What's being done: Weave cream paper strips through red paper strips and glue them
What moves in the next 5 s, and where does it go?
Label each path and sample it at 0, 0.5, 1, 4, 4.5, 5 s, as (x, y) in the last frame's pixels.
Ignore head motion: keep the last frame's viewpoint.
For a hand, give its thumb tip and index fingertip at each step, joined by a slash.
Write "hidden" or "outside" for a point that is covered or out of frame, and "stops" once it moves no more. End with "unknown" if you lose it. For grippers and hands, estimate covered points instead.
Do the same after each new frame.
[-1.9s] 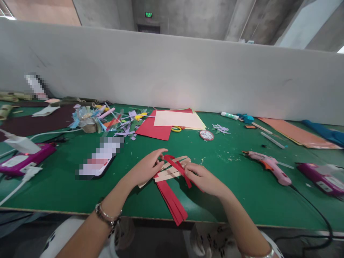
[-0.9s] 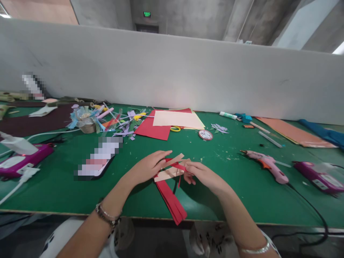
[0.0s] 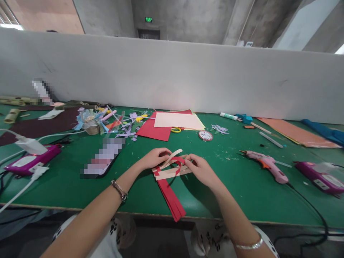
right hand: (184, 160)/(186, 166) (180, 173)/(175, 164) (181, 165)/(176, 155) (187, 165)/(183, 159) stops

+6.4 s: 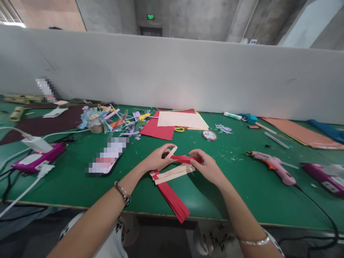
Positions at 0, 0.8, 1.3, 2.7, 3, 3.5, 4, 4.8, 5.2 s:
single red paper strip: (185, 159) (185, 157) (181, 160) (181, 171) (181, 172) (182, 169) (182, 171) (181, 171) (179, 169)
left hand: (176, 159)/(176, 148) (170, 160)/(175, 145) (168, 159)/(176, 144) (166, 161)/(178, 146) (165, 161)/(178, 146) (164, 161)/(174, 161) (166, 162)/(172, 164) (172, 160)/(176, 164) (173, 159)/(174, 166)
right hand: (191, 160)/(188, 156) (192, 158)/(188, 157) (193, 160)/(188, 160) (187, 168)/(180, 169) (183, 168)/(181, 170) (185, 163)/(183, 168) (182, 164)/(185, 170) (181, 165)/(185, 170) (183, 169)/(180, 170)

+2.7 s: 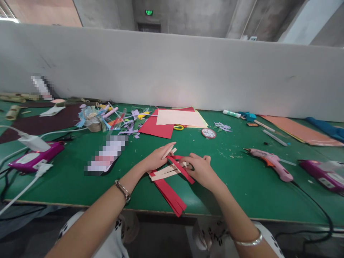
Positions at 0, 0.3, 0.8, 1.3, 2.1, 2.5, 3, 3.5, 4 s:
left hand: (165, 159)/(177, 144) (165, 159)/(177, 144) (163, 159)/(174, 159) (165, 160)/(172, 162) (171, 158)/(175, 162) (172, 157)/(174, 164) (171, 160)/(172, 165) (167, 163)/(172, 165) (168, 165)/(174, 164)
right hand: (186, 166)/(179, 167) (183, 165)/(180, 168) (184, 161)/(182, 166) (181, 162)/(185, 167) (180, 163)/(185, 167) (182, 167)/(179, 168) (185, 162)/(180, 158) (186, 159)/(181, 161) (183, 158)/(176, 161)

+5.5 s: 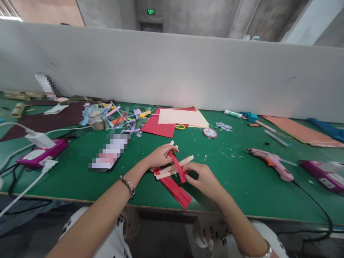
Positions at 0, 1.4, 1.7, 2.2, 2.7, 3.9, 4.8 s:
left hand: (171, 159)/(178, 154) (171, 154)/(176, 149) (170, 153)/(174, 147) (161, 169)/(161, 151) (168, 179)/(171, 157) (162, 166)/(165, 152) (162, 177)/(160, 171)
right hand: (185, 176)/(181, 178) (182, 171)/(180, 167) (184, 170)/(179, 166) (186, 168)/(179, 165) (179, 165)/(177, 161) (180, 166)/(177, 165) (180, 164)/(177, 164)

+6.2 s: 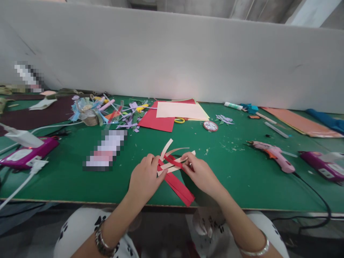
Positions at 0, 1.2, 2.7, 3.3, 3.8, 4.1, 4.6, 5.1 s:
single red paper strip: (176, 163) (187, 161) (188, 161) (183, 156) (185, 157) (187, 163) stops
left hand: (163, 168)/(159, 161) (173, 173)/(175, 159) (179, 151)/(175, 159) (179, 153)/(177, 159) (177, 157)/(178, 159) (176, 161)/(180, 159) (178, 161)/(180, 159) (174, 158)/(178, 160)
right hand: (183, 167)/(178, 164) (190, 163)/(185, 163) (194, 160)/(190, 165) (192, 167)/(192, 168) (194, 166)/(190, 167) (193, 165)/(191, 170) (193, 154)/(186, 152) (187, 158)/(186, 156)

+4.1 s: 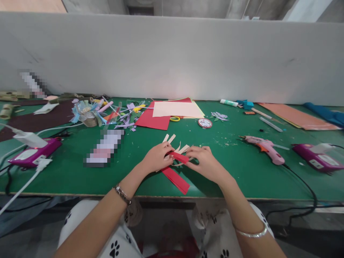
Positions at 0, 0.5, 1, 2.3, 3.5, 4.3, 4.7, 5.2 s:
right hand: (184, 159)/(183, 164) (186, 149)/(179, 148) (180, 153)/(179, 152) (188, 157)/(186, 158) (186, 156)/(183, 158) (183, 156)/(176, 145) (180, 155)/(177, 152) (179, 156)/(177, 157)

